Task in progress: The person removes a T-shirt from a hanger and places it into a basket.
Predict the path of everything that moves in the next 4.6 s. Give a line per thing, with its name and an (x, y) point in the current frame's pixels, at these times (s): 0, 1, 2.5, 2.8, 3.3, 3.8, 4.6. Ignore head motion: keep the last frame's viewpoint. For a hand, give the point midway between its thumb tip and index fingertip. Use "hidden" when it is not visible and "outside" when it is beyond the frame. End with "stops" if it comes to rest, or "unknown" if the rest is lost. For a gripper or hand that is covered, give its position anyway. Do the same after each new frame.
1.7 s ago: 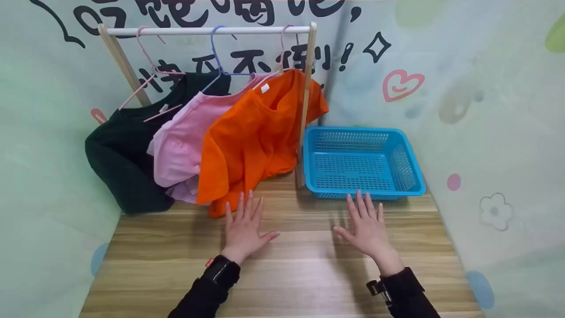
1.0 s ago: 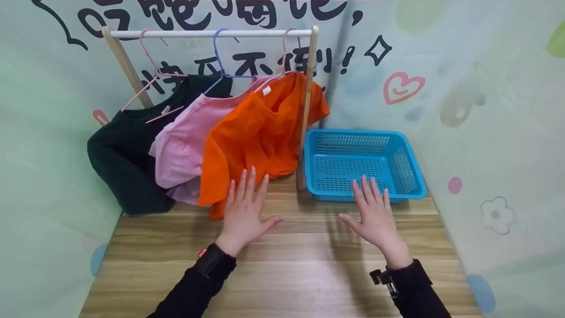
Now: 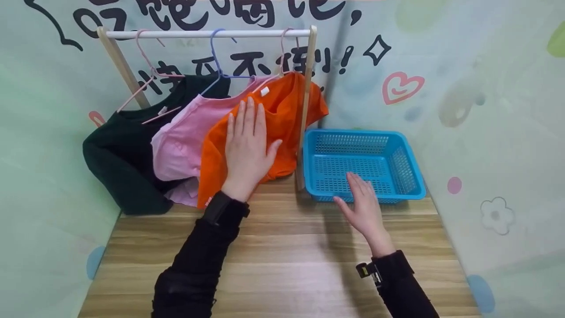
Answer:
orange T-shirt: (274, 128) (272, 132) (241, 156) (238, 156) (270, 153) (298, 159) (303, 177)
pink plastic hanger: (279, 75) (275, 75) (225, 131) (232, 133) (281, 141) (315, 156) (336, 174)
left hand: (270, 116) (242, 95) (174, 142) (181, 143) (228, 139) (262, 153) (271, 164)
right hand: (339, 180) (317, 176) (345, 172) (349, 164) (351, 142) (329, 147) (337, 168)

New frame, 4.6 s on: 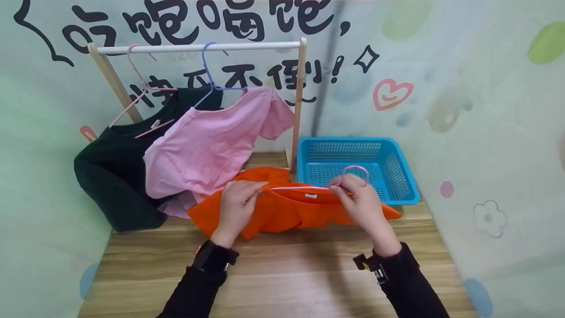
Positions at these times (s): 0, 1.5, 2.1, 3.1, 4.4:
orange T-shirt: (287, 210) (287, 214) (285, 216) (287, 221) (293, 224)
pink plastic hanger: (327, 188) (326, 186) (323, 185) (286, 184) (217, 146)
left hand: (263, 179) (263, 177) (264, 184) (218, 190) (160, 186)
right hand: (328, 182) (342, 178) (339, 179) (371, 188) (372, 193)

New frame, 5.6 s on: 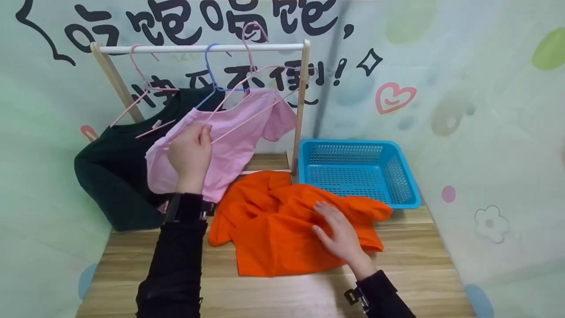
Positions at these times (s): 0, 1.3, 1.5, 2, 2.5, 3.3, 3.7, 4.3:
orange T-shirt: (291, 226) (291, 226) (291, 221) (292, 220) (295, 220) (306, 199) (340, 173) (378, 151)
pink plastic hanger: (250, 92) (258, 104) stops
left hand: (206, 125) (211, 128) (205, 130) (205, 152) (221, 171) (226, 190) (206, 178) (177, 157)
right hand: (312, 210) (284, 234) (286, 237) (289, 229) (297, 223) (327, 164) (371, 126) (415, 101)

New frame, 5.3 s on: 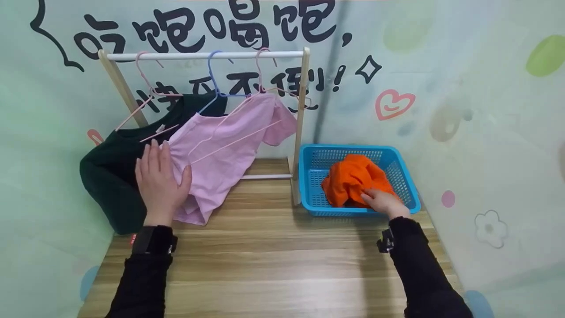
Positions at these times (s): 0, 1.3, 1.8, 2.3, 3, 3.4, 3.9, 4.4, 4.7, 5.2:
pink T-shirt: (220, 152) (222, 155) (216, 142) (224, 165) (228, 195) (227, 199) (231, 211) (236, 218) (240, 225) (253, 231)
blue plastic hanger: (218, 95) (218, 95) (205, 83) (208, 119) (229, 172) (229, 179) (233, 194) (248, 201) (260, 202) (285, 205)
left hand: (176, 148) (184, 134) (169, 128) (174, 160) (190, 204) (189, 211) (185, 216) (200, 216) (208, 216) (233, 212)
right hand: (361, 185) (346, 187) (332, 191) unknown

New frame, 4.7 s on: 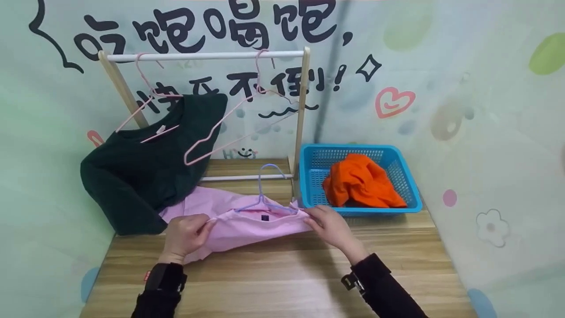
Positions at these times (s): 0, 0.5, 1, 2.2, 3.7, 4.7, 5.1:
pink T-shirt: (243, 226) (255, 231) (260, 225) (261, 222) (259, 232) stops
blue plastic hanger: (261, 202) (287, 205) (304, 203) (317, 191) (277, 210) (227, 158) (186, 131)
left hand: (210, 217) (234, 212) (234, 200) (228, 195) (218, 214) (171, 192) (141, 179)
right hand: (301, 210) (291, 203) (307, 196) (326, 188) (330, 200) (330, 206) (323, 207)

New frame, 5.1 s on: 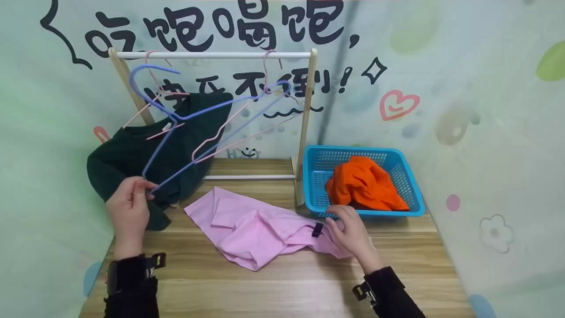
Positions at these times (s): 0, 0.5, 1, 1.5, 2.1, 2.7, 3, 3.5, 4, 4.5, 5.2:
pink T-shirt: (263, 230) (263, 230) (263, 230) (263, 230) (269, 229) (270, 227) (268, 224) (288, 199) (342, 159) (335, 180) (333, 186)
blue plastic hanger: (192, 128) (172, 122) (194, 107) (221, 102) (230, 105) stops
left hand: (147, 174) (136, 172) (152, 153) (178, 136) (180, 144) (189, 178) (201, 188) (203, 194) (191, 192) (171, 174) unknown
right hand: (326, 208) (314, 215) (299, 224) (284, 228) (291, 229) (295, 216) (293, 208) (311, 176) (372, 134) (354, 167) (337, 196)

